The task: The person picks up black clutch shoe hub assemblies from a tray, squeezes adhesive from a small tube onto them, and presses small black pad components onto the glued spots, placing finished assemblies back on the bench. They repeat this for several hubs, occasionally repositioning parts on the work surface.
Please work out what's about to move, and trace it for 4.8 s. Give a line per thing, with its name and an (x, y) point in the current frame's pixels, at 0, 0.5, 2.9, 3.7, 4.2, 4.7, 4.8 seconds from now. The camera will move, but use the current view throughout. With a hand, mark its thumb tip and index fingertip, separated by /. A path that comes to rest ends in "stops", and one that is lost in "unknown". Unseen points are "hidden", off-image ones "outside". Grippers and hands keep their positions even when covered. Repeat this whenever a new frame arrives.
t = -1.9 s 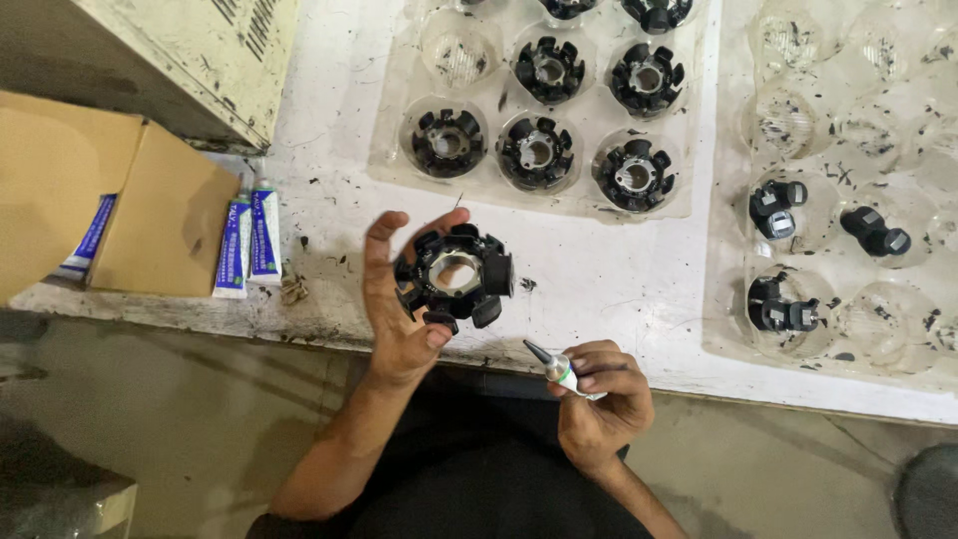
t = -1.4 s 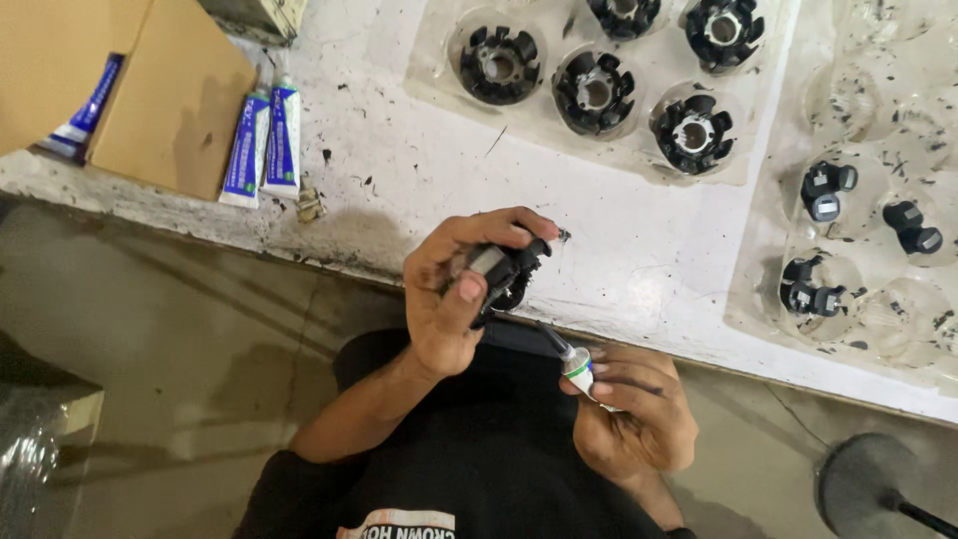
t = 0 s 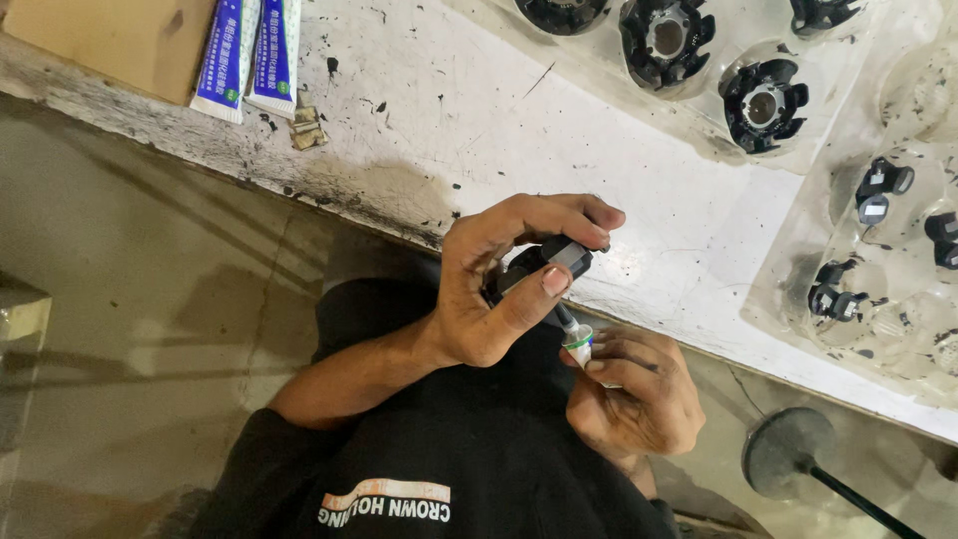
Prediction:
small adhesive tube with black nozzle: (579, 344) (608, 348) (627, 267) (631, 273) (611, 328) stops
black round hub with metal centre: (539, 269) (533, 251) hidden hidden hidden hidden hidden
black round hub with metal centre: (563, 7) (563, 7) outside (594, 151) (592, 228) (604, 243) (605, 242)
left hand: (556, 271)/(583, 247) (496, 223)/(541, 197) outside (541, 150)/(604, 85) (592, 239)/(624, 207) (609, 254)/(648, 224) (609, 252)/(646, 230)
right hand: (586, 344)/(603, 362) (601, 341)/(630, 367) (617, 265)/(640, 284) (616, 273)/(649, 290) (623, 336)/(643, 341) (618, 345)/(635, 340) (624, 350)/(638, 342)

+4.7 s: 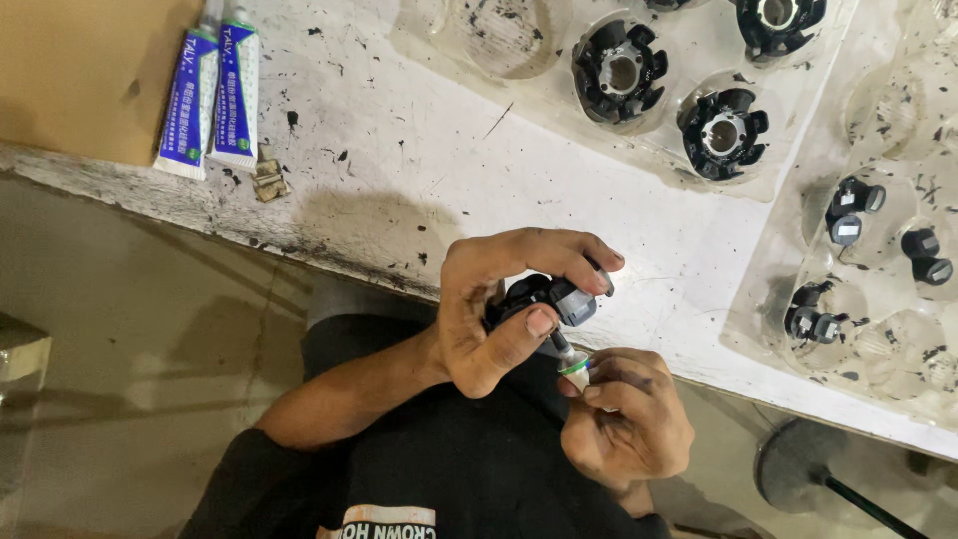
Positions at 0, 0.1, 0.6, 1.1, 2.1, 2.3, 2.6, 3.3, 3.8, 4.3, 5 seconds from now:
small adhesive tube with black nozzle: (576, 371) (576, 372) (579, 378) (600, 377) (588, 375) (587, 369) (648, 389) (608, 368) (616, 344) (629, 344) (624, 319)
black round hub with metal centre: (546, 299) (547, 299) (553, 294) (534, 277) (539, 285) (536, 280) (480, 140) (494, 71) (505, 20) stops
black round hub with metal centre: (620, 72) (620, 72) (620, 72) (620, 72) (620, 72) (620, 72) (620, 72) (620, 72) (636, 95) (603, 208) (570, 259)
left hand: (546, 315)/(588, 281) (545, 313)/(586, 285) (530, 300)/(581, 276) (479, 221)/(544, 212) (495, 227)/(556, 234) (491, 222)/(555, 226) (433, 92)/(487, 79) (546, 16)/outside (665, 132)/(631, 68) (619, 265)/(587, 195) (575, 329)/(535, 199)
right hand: (583, 388)/(597, 386) (589, 393)/(600, 388) (593, 402)/(605, 394) (588, 369)/(617, 400) (585, 369)/(619, 389) (588, 373)/(622, 389) (646, 395)/(671, 414) (603, 372)/(634, 386) (609, 349)/(635, 361) (619, 339)/(680, 317) (614, 313)/(643, 304)

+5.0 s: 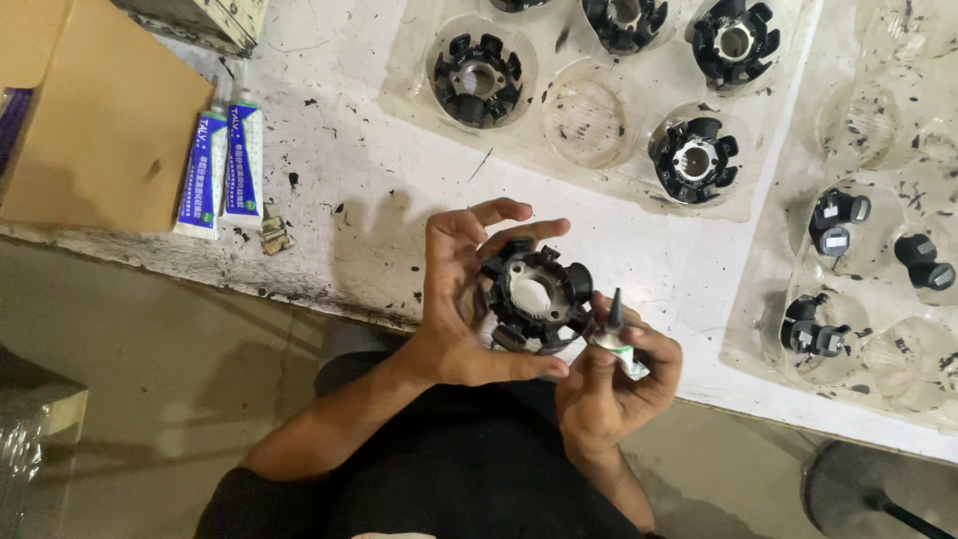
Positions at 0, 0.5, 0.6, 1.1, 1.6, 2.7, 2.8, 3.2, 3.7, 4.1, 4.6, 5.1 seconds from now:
small adhesive tube with black nozzle: (614, 347) (552, 378) (548, 384) (542, 387) (549, 388) (555, 395) (556, 395) (561, 394) (572, 383) (572, 386) (569, 385) (611, 364)
black round hub with metal centre: (534, 296) (469, 277) (470, 289) (477, 319) (482, 321) (499, 302) (501, 302) (488, 303) (501, 302) (505, 305) (510, 307) (534, 181)
left hand: (549, 362)/(504, 242) (424, 267)/(494, 203) (432, 286)/(493, 236) (489, 335)/(524, 284) (495, 340)/(529, 292) (495, 313)/(526, 279) (495, 311)/(525, 280) (442, 269)/(498, 248) (456, 265)/(509, 248) (465, 266)/(517, 253) (474, 259)/(523, 257) (502, 132)/(544, 124)
right hand: (604, 341)/(631, 331) (539, 364)/(560, 357) (537, 367)/(559, 361) (549, 379)/(560, 389) (558, 386)/(566, 398) (556, 398)/(573, 410) (557, 397)/(574, 409) (563, 389)/(587, 405) (568, 377)/(598, 401) (565, 379)/(600, 401) (561, 379)/(596, 393) (601, 362)/(637, 376)

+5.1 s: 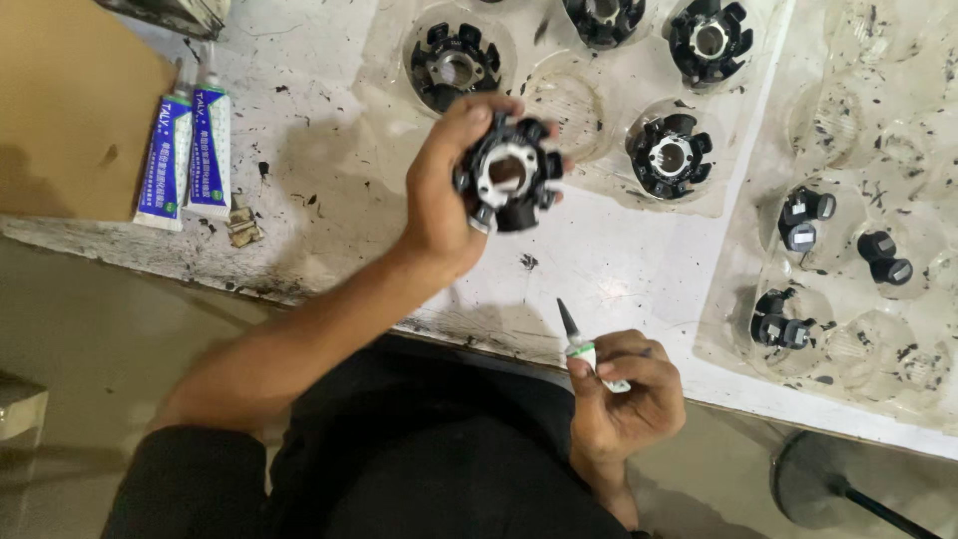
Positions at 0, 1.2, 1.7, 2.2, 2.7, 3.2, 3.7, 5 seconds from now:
small adhesive tube with black nozzle: (584, 356) (577, 312) (580, 311) (586, 299) (558, 331) (540, 392) (533, 387) (522, 377)
black round hub with metal centre: (507, 172) (570, 109) stops
black round hub with metal centre: (603, 12) (603, 12) outside outside (493, 220) (489, 311) (485, 315) (486, 287)
left hand: (475, 122)/(519, 115) (599, 21)/(609, 10) unknown
right hand: (575, 354)/(609, 367) (567, 311)/(590, 326) (569, 308)/(592, 323) (571, 300)/(595, 312) (548, 331)/(585, 319) (531, 376)/(548, 369) (529, 377)/(529, 360) (514, 366)/(523, 356)

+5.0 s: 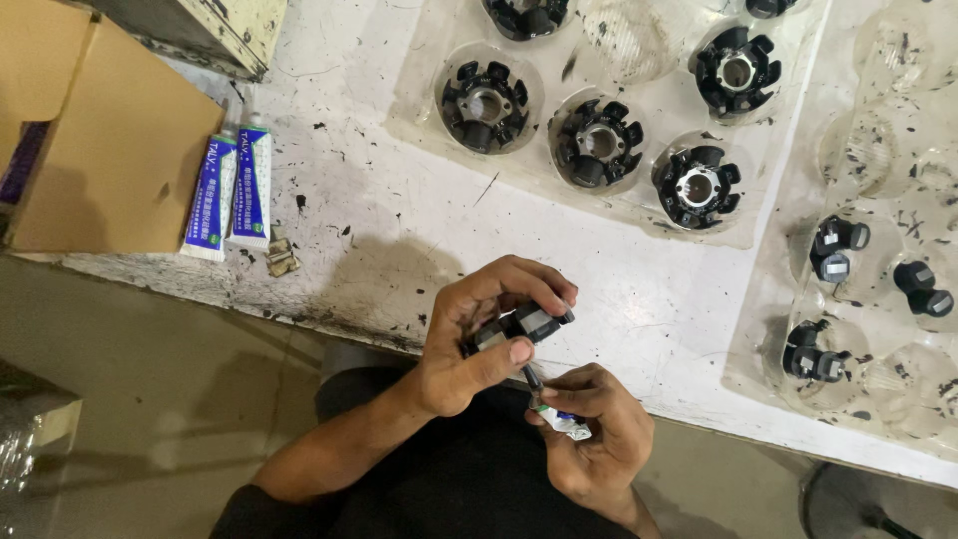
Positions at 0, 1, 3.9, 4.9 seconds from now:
small adhesive tube with black nozzle: (552, 415) (559, 441) (619, 414) (565, 446)
black round hub with metal centre: (518, 326) (503, 348) hidden (659, 96)
black round hub with metal centre: (735, 72) hidden (723, 177) (505, 347)
left hand: (523, 347)/(552, 310) (462, 305)/(516, 302) (765, 215)/(687, 222) (480, 346)/(549, 321)
right hand: (543, 402)/(554, 394) (553, 420)/(569, 418) (602, 395)/(636, 396) (543, 433)/(569, 427)

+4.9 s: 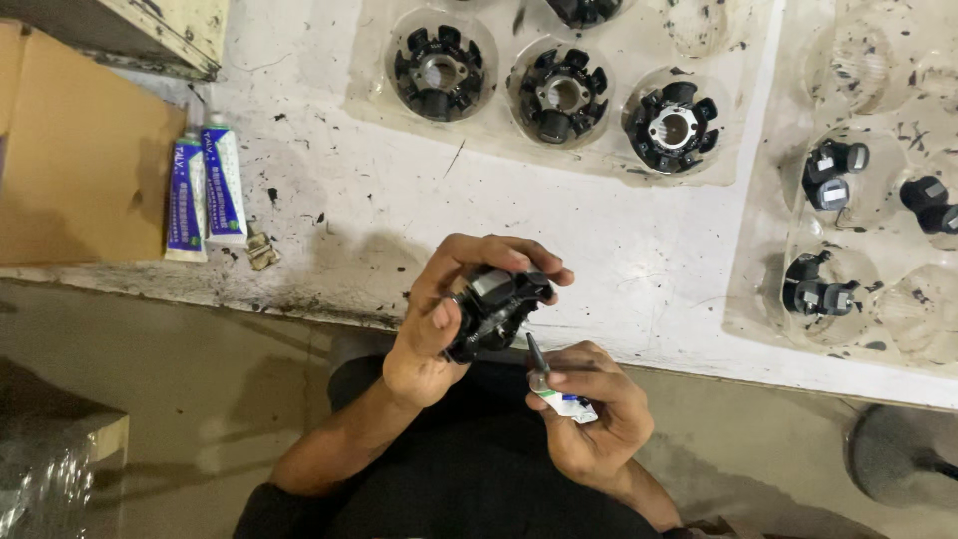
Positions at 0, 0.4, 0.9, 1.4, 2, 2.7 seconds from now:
small adhesive tube with black nozzle: (557, 397) (569, 419) (567, 413) (564, 411) (558, 411) (578, 419)
black round hub with metal centre: (495, 310) (499, 317) (496, 335) (498, 323) (496, 309) (514, 322)
left hand: (438, 296)/(514, 267) (469, 338)/(527, 302) (497, 349)/(550, 318) (497, 330)/(546, 310) (461, 281)/(512, 271) (474, 282)/(531, 285)
right hand: (534, 387)/(558, 377) (549, 402)/(569, 396) (561, 401)/(564, 392) (554, 397)/(561, 390) (544, 395)/(560, 393) (560, 402)/(587, 400)

